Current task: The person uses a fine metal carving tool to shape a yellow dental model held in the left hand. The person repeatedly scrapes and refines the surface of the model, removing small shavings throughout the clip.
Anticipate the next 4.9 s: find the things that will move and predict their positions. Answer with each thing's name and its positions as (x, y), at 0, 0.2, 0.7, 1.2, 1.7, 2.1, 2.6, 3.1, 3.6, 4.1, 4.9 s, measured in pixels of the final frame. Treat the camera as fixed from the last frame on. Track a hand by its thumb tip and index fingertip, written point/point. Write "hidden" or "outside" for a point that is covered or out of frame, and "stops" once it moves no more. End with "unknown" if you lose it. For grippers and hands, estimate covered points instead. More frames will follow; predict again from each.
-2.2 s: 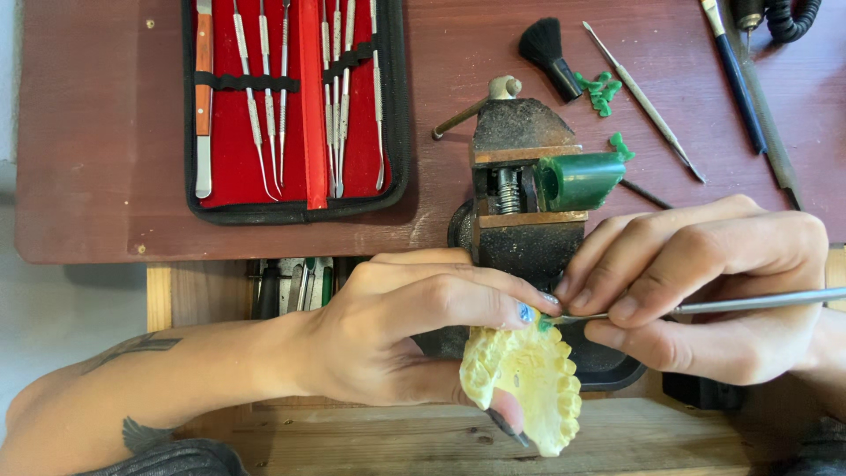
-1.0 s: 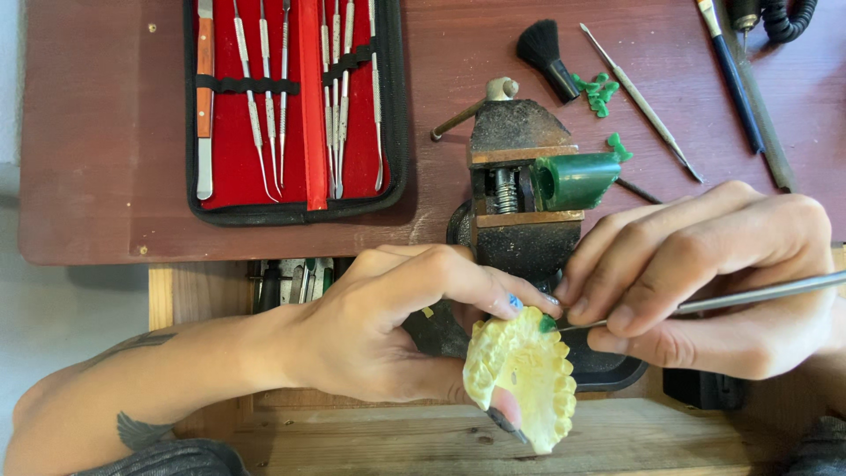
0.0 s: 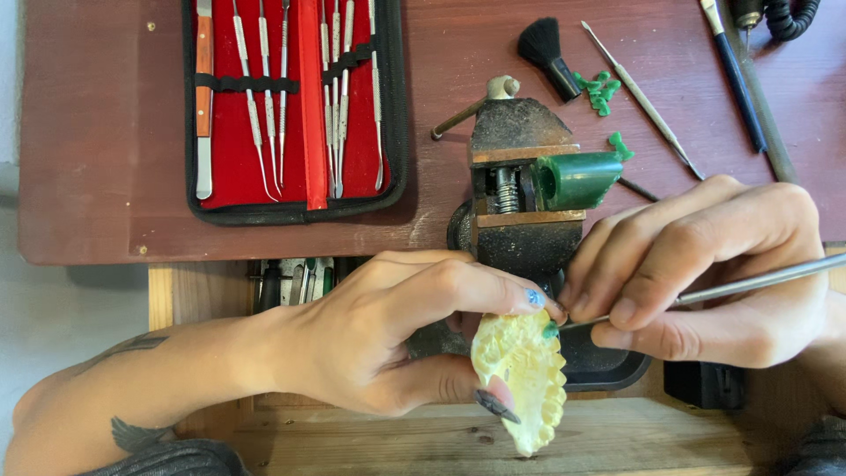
long silver carving tool: (714, 292) (716, 290) (716, 299) (723, 312) (787, 396) (790, 394) (803, 408) (797, 447) (793, 458) (789, 462) (566, 350)
left hand: (500, 389)/(519, 302) (495, 388)/(522, 302) (496, 393)/(522, 308) (498, 393)/(521, 305) (485, 393)/(521, 309) (490, 399)/(519, 314) (491, 394)/(519, 309) (499, 407)/(515, 317) (504, 413)/(513, 319) (508, 417)/(515, 324) (513, 422)/(511, 332)
right hand: (613, 344)/(621, 327) (607, 341)/(622, 322) (620, 348)/(623, 332) (628, 356)/(627, 341) (623, 374)/(614, 384) (612, 368)/(610, 376) (605, 361)/(608, 379) (604, 377)/(592, 364) (596, 375)/(594, 374) (605, 388)/(602, 388) (598, 388)/(600, 390)

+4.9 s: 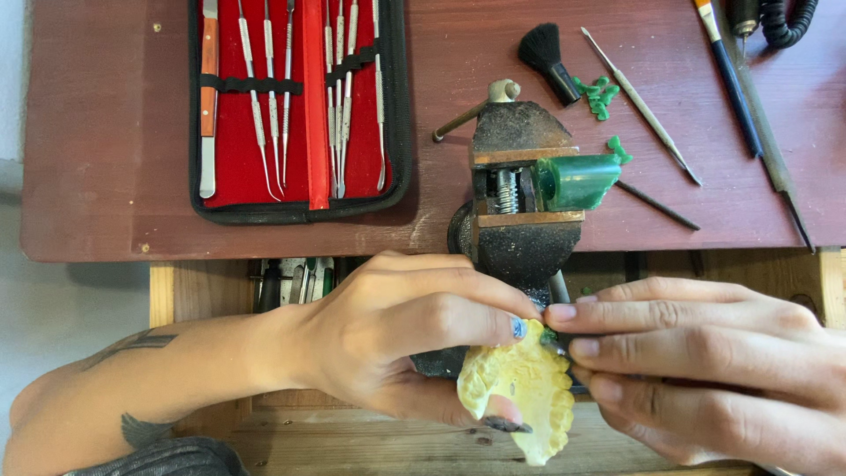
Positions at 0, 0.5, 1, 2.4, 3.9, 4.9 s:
long silver carving tool: (563, 353) (564, 349) (565, 344) (724, 399) (710, 341) (715, 324)
left hand: (510, 424)/(508, 335) (517, 424)/(515, 339) (518, 422)/(515, 341) (514, 414)/(510, 331) (481, 386)/(527, 302) (474, 383)/(545, 302)
right hand: (594, 391)/(596, 393) (588, 388)/(592, 391) (588, 398)/(592, 390) (637, 402)/(624, 378) (596, 363)/(609, 346) (599, 359)/(620, 343)

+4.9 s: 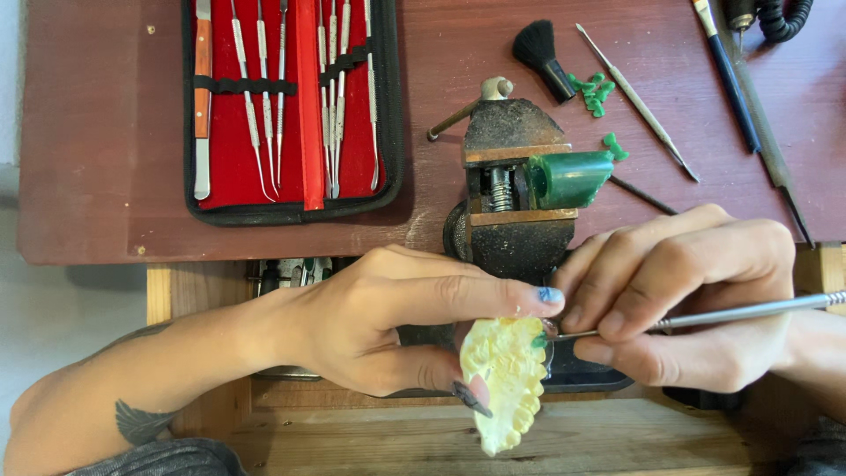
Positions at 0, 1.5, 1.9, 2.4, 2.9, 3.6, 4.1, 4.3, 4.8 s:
yellow dental model with green wax: (506, 378) (508, 393) stops
long silver carving tool: (707, 317) (702, 333) (701, 334) (702, 336) (701, 329) (702, 336) stops
left hand: (464, 379)/(536, 297) (474, 397)/(528, 324) (474, 399)/(528, 324) (477, 398)/(527, 326) (472, 396)/(527, 322) (477, 398)/(529, 327) stops
right hand: (591, 354)/(612, 338) (599, 375)/(609, 357) (598, 373)/(605, 358) (603, 372)/(608, 357) stops

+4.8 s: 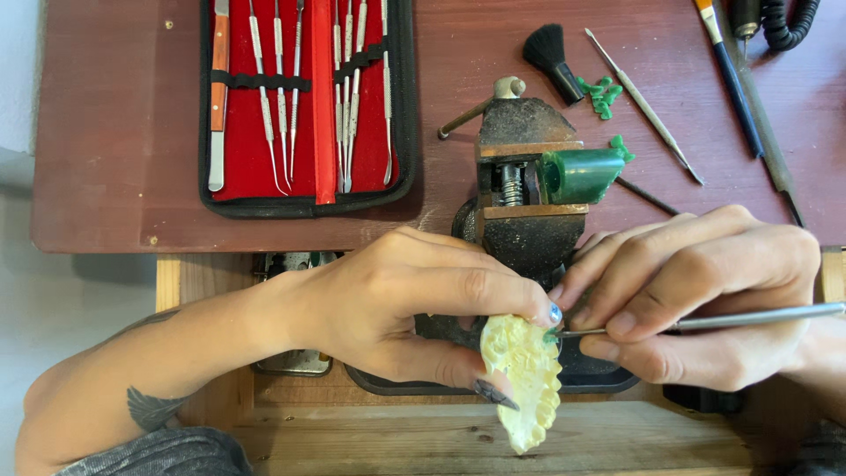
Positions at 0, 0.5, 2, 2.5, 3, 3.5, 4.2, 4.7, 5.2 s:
long silver carving tool: (714, 321) (714, 319) (714, 334) (712, 353) (573, 337) (570, 335) (570, 336) stops
left hand: (489, 380)/(543, 316) (498, 385)/(543, 314) (501, 388)/(542, 319) (504, 397)/(541, 320) (508, 391)/(541, 316) (509, 398)/(538, 318) stops
right hand: (624, 360)/(619, 338) (617, 356)/(624, 339) (608, 360)/(630, 343) (609, 360)/(632, 350) (584, 378)/(611, 379) (582, 386)/(605, 380) (585, 391)/(603, 381) (589, 391)/(606, 387) (585, 385)/(605, 384)

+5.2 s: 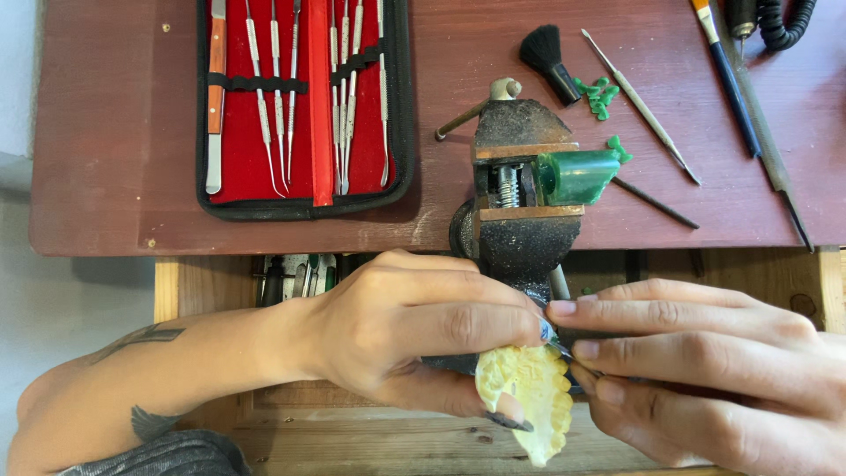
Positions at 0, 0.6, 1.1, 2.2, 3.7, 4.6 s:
long silver carving tool: (566, 353) (566, 345) (565, 343) (708, 332) (708, 384) (711, 359)
left hand: (504, 413)/(532, 332) (503, 412)/(531, 331) (503, 411)/(530, 331) (482, 390)/(538, 328) (495, 406)/(530, 336) (486, 400)/(532, 334)
right hand: (580, 396)/(600, 396) (579, 394)/(602, 387) (583, 405)/(601, 391) (600, 368)/(613, 350) (604, 386)/(620, 377) (606, 386)/(624, 371)

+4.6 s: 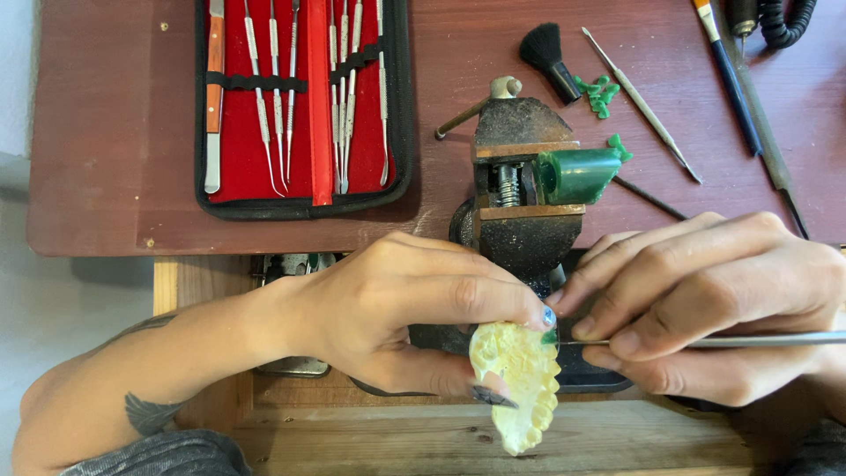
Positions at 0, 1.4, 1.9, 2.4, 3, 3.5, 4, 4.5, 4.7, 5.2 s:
yellow dental model with green wax: (520, 381) (523, 376) (521, 376) (521, 375) (521, 375) (518, 369) stops
long silver carving tool: (714, 342) (703, 296) (704, 299) (705, 309) (704, 309) (612, 346) (612, 339) stops
left hand: (490, 384)/(536, 320) (492, 379)/(544, 312) (492, 377)/(543, 311) (492, 376)/(545, 312) (492, 377)/(539, 311) (489, 366)/(542, 302) stops
right hand: (609, 371)/(627, 356) (622, 344)/(622, 324) (621, 348)/(617, 327) (624, 353)/(625, 336) (624, 359)/(627, 339) (618, 376)/(629, 371) (613, 363)/(626, 362) stops

